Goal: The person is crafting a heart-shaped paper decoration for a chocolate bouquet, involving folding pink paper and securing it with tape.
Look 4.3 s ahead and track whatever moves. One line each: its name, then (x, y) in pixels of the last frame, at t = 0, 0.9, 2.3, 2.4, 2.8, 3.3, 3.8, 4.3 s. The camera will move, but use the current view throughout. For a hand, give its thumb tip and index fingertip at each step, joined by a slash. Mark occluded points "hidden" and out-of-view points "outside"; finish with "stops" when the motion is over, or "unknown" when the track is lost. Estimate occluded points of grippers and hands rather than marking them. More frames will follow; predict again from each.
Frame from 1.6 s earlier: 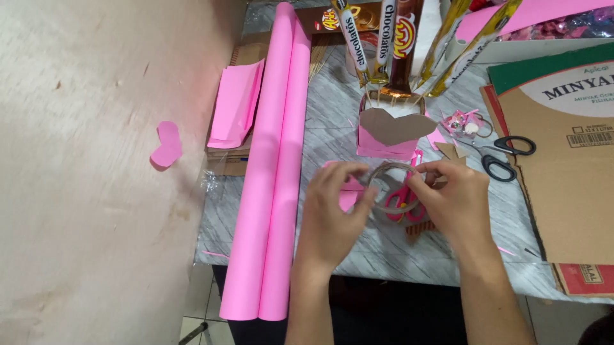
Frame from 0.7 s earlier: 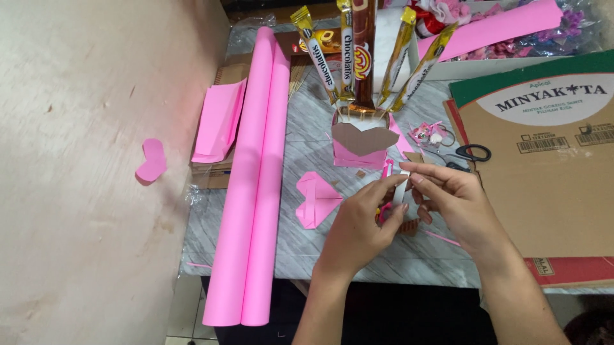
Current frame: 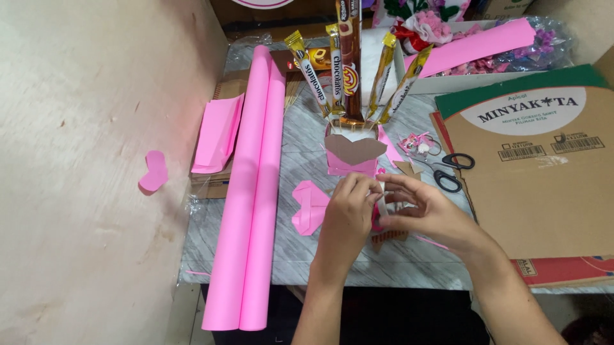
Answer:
roll of white tape: (380, 203) (389, 197) (405, 197) (405, 197) (407, 197) (407, 199) (402, 197) (395, 200)
black-handled scissors: (439, 169) (438, 169) (467, 179) (459, 186) (450, 189) (448, 193) (446, 180) (442, 178)
small piece of white tape: hidden hidden hidden hidden hidden hidden (404, 163) (389, 168)
left hand: (378, 191)/(378, 196) (396, 199)/(384, 179) (416, 187)/(411, 159) (415, 186)/(411, 158) (416, 187)/(412, 158) (419, 191)/(415, 157) (410, 184)/(410, 153) (394, 179)/(391, 158)
right hand: (378, 227)/(375, 178) (437, 183)/(442, 164) (469, 206)/(460, 177) (470, 205)/(453, 181) (459, 206)/(445, 183) (459, 204)/(446, 187) (452, 199)/(451, 165) (399, 179)/(393, 168)

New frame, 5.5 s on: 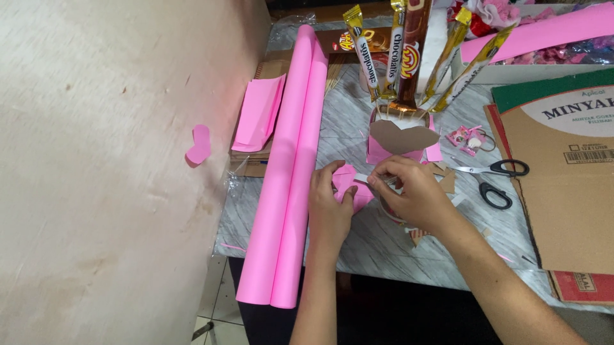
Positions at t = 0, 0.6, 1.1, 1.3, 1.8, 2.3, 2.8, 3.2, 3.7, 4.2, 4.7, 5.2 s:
folded pink paper heart: (352, 188) (353, 192) (354, 193) (355, 194) (359, 197) (359, 199) (359, 200) (359, 201) (360, 201) (363, 203) (368, 202) (356, 199)
small piece of white tape: (362, 177) (369, 170) (372, 169) (367, 175) (354, 178) (356, 178) (356, 180) (356, 180) (359, 183) stops
left hand: (357, 189)/(342, 164) (354, 187)/(336, 158) (336, 177)/(333, 155) (341, 177)/(338, 164) (346, 180)/(348, 168) (348, 179)/(352, 170) (348, 180)/(352, 171) (342, 179)/(352, 172) (356, 181)/(357, 174) (360, 179)/(355, 177) (365, 180)/(358, 178) (348, 180)/(339, 176)
right hand: (371, 181)/(370, 182) (365, 181)/(371, 173) (370, 181)/(378, 174) (364, 186)/(370, 181) (366, 183)/(364, 185) (365, 182)/(368, 186) (366, 186)/(369, 191) (365, 186)/(369, 191) (363, 187)/(371, 190) (368, 184)/(380, 193) (367, 189)/(381, 199) (396, 178)/(396, 198)

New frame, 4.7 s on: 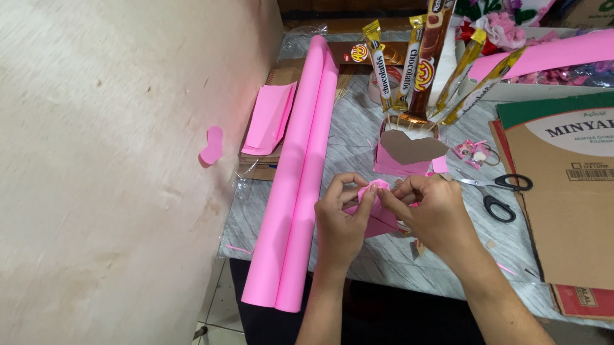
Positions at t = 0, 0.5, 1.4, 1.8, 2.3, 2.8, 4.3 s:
black-handled scissors: (493, 191) (493, 191) (493, 191) (493, 191) (493, 191) (489, 190) (485, 216)
folded pink paper heart: (377, 209) (365, 205) (386, 207) (387, 203) (395, 207) (439, 213) (448, 204)
small piece of white tape: (374, 190) (369, 191) (389, 192) (387, 188) (389, 190) (438, 193) (444, 186)
left hand: (377, 187)/(370, 184) (358, 186)/(350, 182) (392, 196)/(381, 179) (396, 192)/(384, 177) (400, 194)/(392, 181) (443, 200)/(439, 180) (450, 190)/(443, 176)
right hand: (377, 196)/(390, 207) (405, 186)/(404, 206) (399, 206)/(397, 196) (397, 196)/(397, 189) (429, 194)/(428, 184) (488, 205)/(489, 177) (488, 231)/(481, 204)

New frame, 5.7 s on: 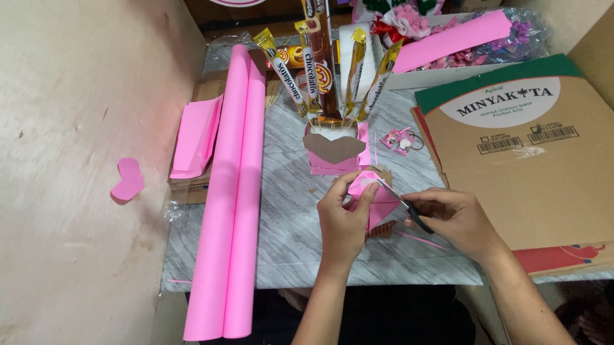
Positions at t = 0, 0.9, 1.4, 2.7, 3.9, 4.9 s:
black-handled scissors: (407, 206) (420, 180) (404, 176) (408, 180) stops
folded pink paper heart: (374, 198) (358, 198) (364, 202) (362, 210) (297, 219) (298, 209)
small piece of white tape: (369, 182) (345, 180) (352, 184) (353, 187) (296, 197) (299, 192)
left hand: (378, 184)/(369, 173) (354, 180)/(351, 171) (367, 187)/(357, 175) (350, 185)/(359, 196) (288, 198)/(299, 198) (289, 200)/(294, 190)
right hand: (404, 223)/(401, 200) (429, 190)/(424, 166) (424, 184)/(425, 179) (369, 183)/(363, 176) (304, 192)/(295, 188) (309, 195)/(308, 185)

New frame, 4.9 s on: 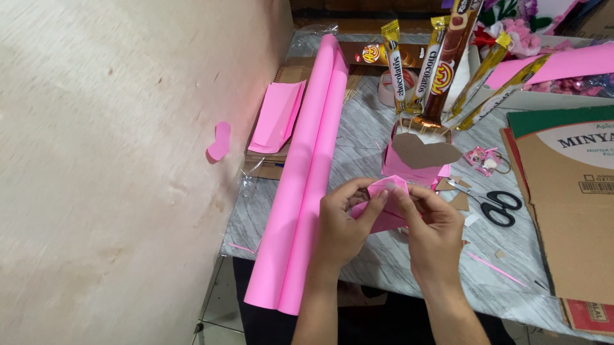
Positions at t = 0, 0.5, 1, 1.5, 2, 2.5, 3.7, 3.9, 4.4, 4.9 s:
folded pink paper heart: (386, 204) (385, 207) (385, 208) (385, 204) (379, 198) (386, 208) (391, 207) (392, 214) (391, 191) (389, 190)
left hand: (386, 193)/(388, 185) (386, 187)/(387, 183) (382, 188)/(388, 185) (383, 184)/(383, 185) (381, 187)/(381, 183) (380, 189)/(392, 191) (400, 195)/(390, 166) (392, 188)/(389, 180) (392, 182)/(389, 176) (396, 184)/(391, 174)
right hand: (398, 193)/(397, 183) (397, 197)/(396, 185) (396, 196)/(391, 190) (394, 185)/(393, 180) (390, 188)/(395, 178) (409, 196)/(415, 185) (413, 202)/(414, 187) (411, 204)/(412, 186) (408, 194)/(404, 185) (406, 194)/(404, 186)

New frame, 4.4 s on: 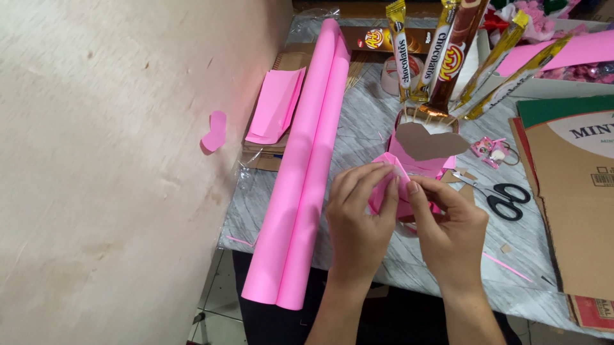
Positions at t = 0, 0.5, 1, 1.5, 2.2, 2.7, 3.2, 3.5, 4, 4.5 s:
left hand: (395, 176)/(392, 169) (399, 178)/(394, 168) (399, 179)/(394, 172) (400, 180)/(398, 173) (399, 179)/(398, 176) (397, 182)/(400, 179) (395, 180)/(396, 177) (402, 185)/(401, 180) (393, 181)/(393, 177) (394, 181)/(396, 174)

